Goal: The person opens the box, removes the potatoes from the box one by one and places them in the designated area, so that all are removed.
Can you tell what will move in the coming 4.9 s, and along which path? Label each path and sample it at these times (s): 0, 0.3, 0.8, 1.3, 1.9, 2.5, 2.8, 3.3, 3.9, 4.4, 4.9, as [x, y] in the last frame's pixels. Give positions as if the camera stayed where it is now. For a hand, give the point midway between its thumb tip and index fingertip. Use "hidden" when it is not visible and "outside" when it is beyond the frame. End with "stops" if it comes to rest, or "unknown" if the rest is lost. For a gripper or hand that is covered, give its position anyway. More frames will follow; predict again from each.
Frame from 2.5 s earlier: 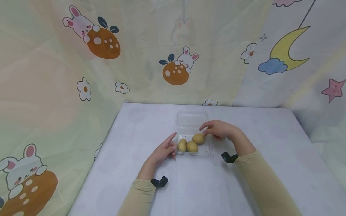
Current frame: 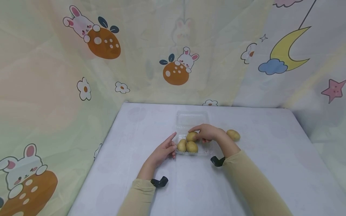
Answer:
oval yellow potato: [192, 137] [192, 137] [193, 135] [201, 132] [212, 135] [221, 138] [225, 142] [223, 146] stops
right hand: [192, 136] [192, 136] [193, 134] [203, 132] [214, 134] [224, 138] [228, 141] [226, 146] stops

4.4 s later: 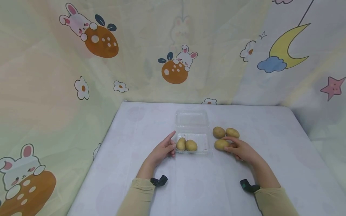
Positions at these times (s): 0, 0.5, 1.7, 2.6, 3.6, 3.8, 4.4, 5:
right hand: [225, 145] [225, 144] [226, 143] [223, 140] [199, 141] [196, 142] stops

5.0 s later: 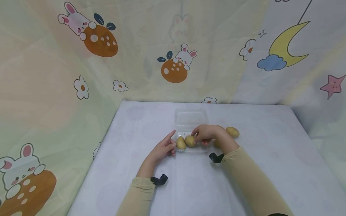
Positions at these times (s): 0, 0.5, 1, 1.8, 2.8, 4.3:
round yellow potato: [190, 141] [189, 138] [189, 137] [191, 133] [218, 132] [238, 142]
right hand: [194, 142] [191, 137] [189, 138] [191, 135] [219, 133] [240, 142]

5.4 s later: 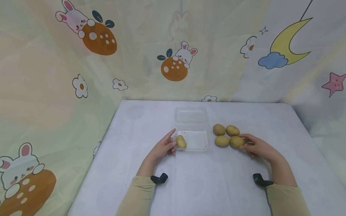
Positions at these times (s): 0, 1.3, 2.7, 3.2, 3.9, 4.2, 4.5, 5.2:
right hand: [241, 142] [245, 140] [226, 128] [213, 128] [198, 130] [193, 131] [189, 132] [181, 137]

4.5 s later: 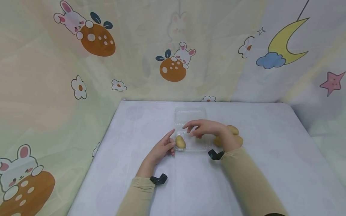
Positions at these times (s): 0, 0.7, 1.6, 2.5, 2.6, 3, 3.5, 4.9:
tapered pale yellow potato: [181, 142] [181, 142] [183, 143] [183, 142] [183, 142] [183, 142] [184, 143] [213, 128]
right hand: [188, 132] [180, 137] [184, 142] [184, 143] [184, 143] [184, 143] [184, 143] [215, 127]

